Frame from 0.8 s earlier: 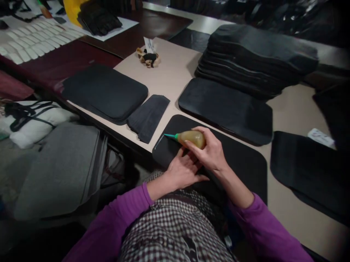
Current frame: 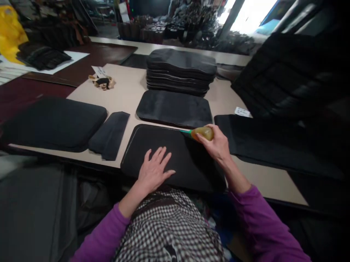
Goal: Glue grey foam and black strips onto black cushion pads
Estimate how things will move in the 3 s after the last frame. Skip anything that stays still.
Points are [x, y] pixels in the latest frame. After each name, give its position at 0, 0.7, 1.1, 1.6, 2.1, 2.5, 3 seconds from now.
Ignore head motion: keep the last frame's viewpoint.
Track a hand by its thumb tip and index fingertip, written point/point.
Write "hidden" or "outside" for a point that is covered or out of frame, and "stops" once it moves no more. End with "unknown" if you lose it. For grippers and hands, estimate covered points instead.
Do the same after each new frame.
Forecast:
amber glue bottle with green nozzle: [203, 134] [255, 160] [279, 203] [235, 201] [176, 177] [147, 165] [226, 165]
left hand: [174, 170]/[172, 154] [172, 170]/[172, 153] [172, 170]/[171, 153] [170, 163]/[167, 147] [140, 145]/[144, 142] [137, 143]/[143, 143] [140, 142]/[142, 138]
right hand: [197, 134]/[204, 128] [250, 158]/[257, 154] [275, 200]/[275, 193] [234, 203]/[235, 192] [173, 181]/[176, 169] [142, 169]/[147, 158] [228, 162]/[224, 158]

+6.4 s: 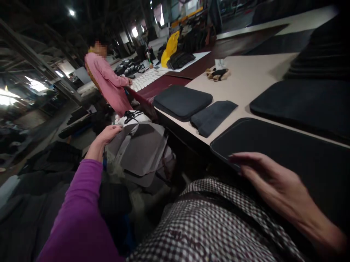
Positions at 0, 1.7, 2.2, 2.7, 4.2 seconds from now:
grey speckled foam sheet: hidden [187, 191] [229, 202] [242, 171] outside
right hand: [240, 166]/[234, 159] [222, 167]/[207, 157] [318, 176]/[254, 158] [342, 215]/[306, 191] outside

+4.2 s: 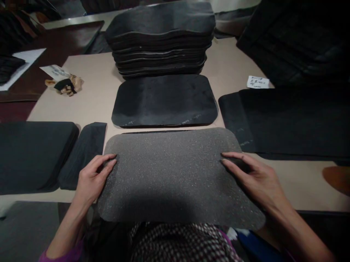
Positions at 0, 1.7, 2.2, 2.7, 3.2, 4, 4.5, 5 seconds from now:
amber glue bottle with green nozzle: [339, 179] [339, 179] [339, 179] [339, 179] [339, 179] [339, 179] outside [265, 173]
grey speckled foam sheet: [176, 176] [176, 180] [182, 183] [173, 180] stops
left hand: [115, 163]/[116, 157] [118, 157]/[116, 152] [167, 183]/[161, 155] [176, 180]/[167, 154] [151, 190]/[141, 165] [148, 186]/[148, 164] [150, 189]/[150, 167] [165, 179]/[160, 155]
right hand: [225, 162]/[224, 156] [220, 165]/[210, 150] [218, 166]/[207, 155] [206, 166]/[202, 149] [206, 164]/[202, 148] [307, 173]/[303, 160] [320, 175]/outside [229, 171]/[234, 144]

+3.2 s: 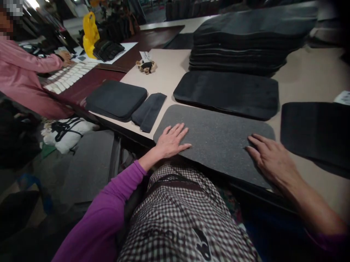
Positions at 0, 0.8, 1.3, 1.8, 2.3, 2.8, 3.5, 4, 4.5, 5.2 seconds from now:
amber glue bottle with green nozzle: outside outside outside [318, 140] [190, 109] [189, 105] [217, 104] [271, 119] [345, 141] outside
left hand: [190, 145]/[188, 129] [188, 144]/[192, 131] [189, 146]/[194, 133] [207, 140]/[208, 125] [209, 142]/[207, 127] [209, 140]/[206, 127] [209, 139]/[208, 126] [207, 140]/[208, 127] [205, 139]/[207, 126] [205, 135]/[208, 122]
right hand: [248, 149]/[248, 138] outside outside [279, 140]/[293, 126] [185, 114]/[193, 103] [184, 108]/[191, 99] [211, 106]/[221, 98] [259, 119]/[276, 111] [329, 138]/outside outside

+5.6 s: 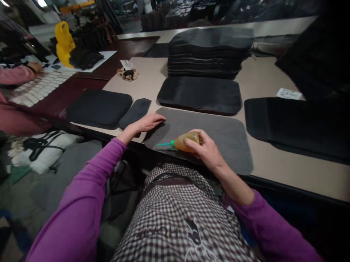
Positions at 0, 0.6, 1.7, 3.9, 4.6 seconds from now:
amber glue bottle with green nozzle: [186, 141] [171, 138] [287, 180] outside outside
black fabric strip: hidden hidden hidden [166, 98] [228, 153]
black fabric strip: hidden hidden hidden [152, 109] [180, 146]
left hand: [162, 121]/[167, 121] [163, 129]/[166, 125] [163, 138]/[167, 126] [157, 115]/[161, 106] [229, 133]/[221, 134]
right hand: [187, 140]/[190, 135] [165, 139]/[171, 133] [291, 181]/[294, 168] unknown

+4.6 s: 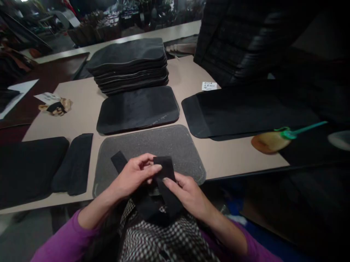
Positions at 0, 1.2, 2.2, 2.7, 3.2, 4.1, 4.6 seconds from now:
black fabric strip: [168, 186] [142, 147] [53, 130] [163, 161] [172, 160] [170, 157] [167, 157]
left hand: [160, 164]/[160, 161] [127, 124]/[122, 126] [19, 125]/[7, 122] [145, 136]/[142, 136] [159, 132]/[157, 133] [161, 131]/[159, 128] [161, 136]/[160, 132]
right hand: [165, 179]/[162, 186] [168, 175]/[171, 161] [167, 181]/[169, 159] [177, 180]/[174, 169] [180, 173]/[179, 166] [176, 171]/[178, 171] [171, 178]/[176, 177]

